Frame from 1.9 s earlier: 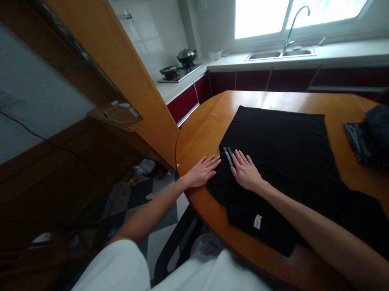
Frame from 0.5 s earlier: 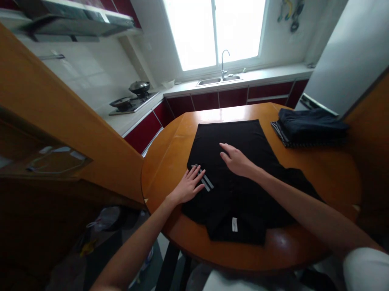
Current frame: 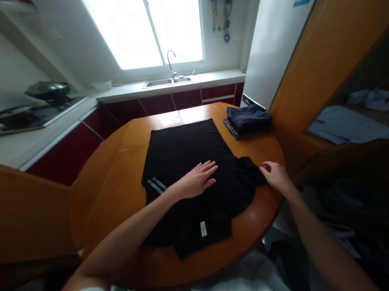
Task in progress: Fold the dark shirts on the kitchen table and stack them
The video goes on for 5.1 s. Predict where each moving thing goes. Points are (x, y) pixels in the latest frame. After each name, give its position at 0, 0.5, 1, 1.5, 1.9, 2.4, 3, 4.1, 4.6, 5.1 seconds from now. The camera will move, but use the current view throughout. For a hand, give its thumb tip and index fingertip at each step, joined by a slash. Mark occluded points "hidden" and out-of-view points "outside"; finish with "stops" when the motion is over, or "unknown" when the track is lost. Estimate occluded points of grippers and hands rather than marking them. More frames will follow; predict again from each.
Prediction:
left hand: (215, 181)/(220, 167) (233, 184)/(237, 170) (223, 165)/(224, 154) (225, 170)/(227, 158) (224, 171)/(226, 163) (221, 171)/(224, 159) (221, 170)/(223, 159) (218, 166)/(222, 158) stops
right hand: (262, 167)/(262, 164) (258, 172)/(256, 172) (240, 154)/(236, 153) (229, 156)/(231, 157) (232, 152)/(231, 153) (234, 209)/(232, 185) (234, 155)/(235, 148) (244, 153)/(241, 148) (241, 154)/(236, 149) (233, 154)/(232, 155)

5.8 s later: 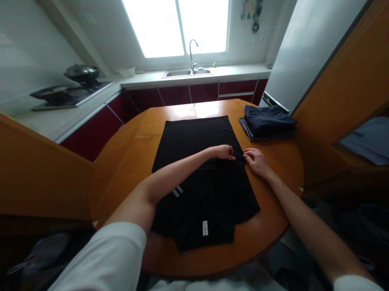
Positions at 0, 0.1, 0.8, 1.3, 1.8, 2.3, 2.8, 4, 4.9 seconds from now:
left hand: (235, 159)/(232, 157) (236, 160)/(231, 159) (228, 166)/(221, 167) (233, 166)/(241, 159) (234, 163)/(238, 153) (218, 154)/(223, 145) (171, 175)/(175, 166) (177, 180)/(175, 167) (165, 173)/(164, 162)
right hand: (245, 155)/(243, 156) (244, 156)/(243, 158) (245, 155)/(244, 155) (235, 188)/(235, 171) (275, 197)/(265, 184) (245, 213)/(236, 196) (218, 184)/(218, 181) (230, 164)/(235, 154) (233, 163)/(233, 152)

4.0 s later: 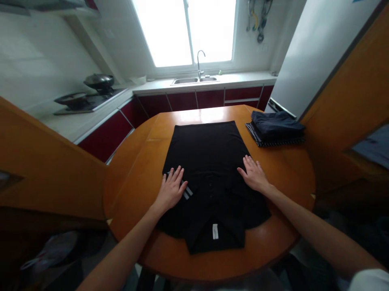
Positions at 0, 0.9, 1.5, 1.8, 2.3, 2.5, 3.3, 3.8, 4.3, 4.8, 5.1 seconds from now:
left hand: (187, 181)/(185, 169) (177, 175)/(175, 163) (195, 199)/(200, 182) (202, 272)/(211, 224) (192, 237)/(202, 224) (194, 216)/(197, 212) (218, 225)/(219, 198) (205, 225)/(208, 200) (210, 219)/(213, 195) (223, 219)/(225, 193) (203, 225)/(203, 199)
right hand: (239, 168)/(243, 158) (242, 167)/(242, 155) (230, 207)/(221, 190) (240, 260)/(224, 222) (243, 228)/(232, 219) (238, 211)/(232, 207) (221, 217)/(214, 195) (232, 223)/(229, 196) (265, 212)/(271, 189) (220, 213)/(219, 190) (219, 215)/(217, 192)

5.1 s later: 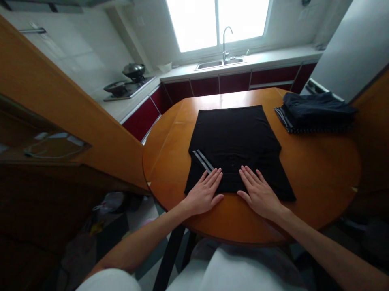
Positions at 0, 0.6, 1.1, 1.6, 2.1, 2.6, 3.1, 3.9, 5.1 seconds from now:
black polo shirt: (235, 150) (235, 150) (235, 150) (235, 150) (235, 150) (234, 150) (236, 160) (230, 144) (229, 143)
left hand: (223, 196)/(225, 174) (210, 200)/(210, 178) (231, 195)/(234, 172) (223, 189)/(231, 172) (189, 187)/(206, 180) (189, 190)/(199, 189) (188, 199)/(192, 199) (199, 140)/(198, 144) (218, 148)/(216, 139)
right hand: (239, 190)/(239, 170) (259, 194)/(268, 172) (245, 191)/(242, 170) (254, 187)/(241, 174) (287, 193)/(271, 186) (288, 195)/(275, 193) (304, 201)/(294, 199) (259, 136)/(260, 137) (242, 144)/(244, 136)

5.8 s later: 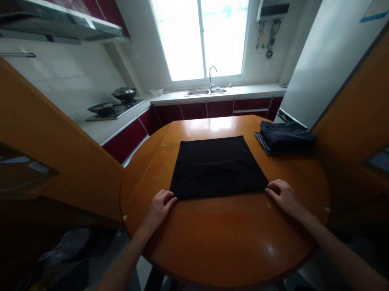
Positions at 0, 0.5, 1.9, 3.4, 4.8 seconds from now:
black polo shirt: (216, 167) (215, 179) (215, 174) (215, 174) (216, 178)
left hand: (175, 198)/(173, 199) (167, 199)/(166, 201) (184, 170)/(184, 164) (167, 188)/(165, 178) (181, 148)/(180, 147)
right hand: (266, 189)/(268, 191) (270, 186)/(269, 187) (243, 159)/(243, 157) (262, 178)/(258, 173) (240, 142)/(241, 140)

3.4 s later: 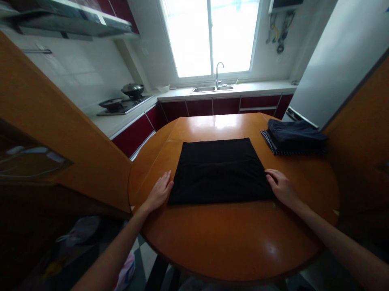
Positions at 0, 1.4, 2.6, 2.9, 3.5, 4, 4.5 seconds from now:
black polo shirt: (220, 171) (220, 175) (221, 180) stops
left hand: (172, 183)/(170, 173) (186, 144)/(185, 143) (172, 166)/(171, 165) (169, 195)/(171, 195) (168, 200)/(169, 201) (213, 172)/(215, 162) (213, 176)/(210, 164)
right hand: (268, 177)/(263, 172) (246, 140)/(247, 138) (268, 162)/(267, 162) (276, 186)/(274, 186) (279, 193)/(276, 193) (237, 164)/(234, 156) (232, 171)/(237, 161)

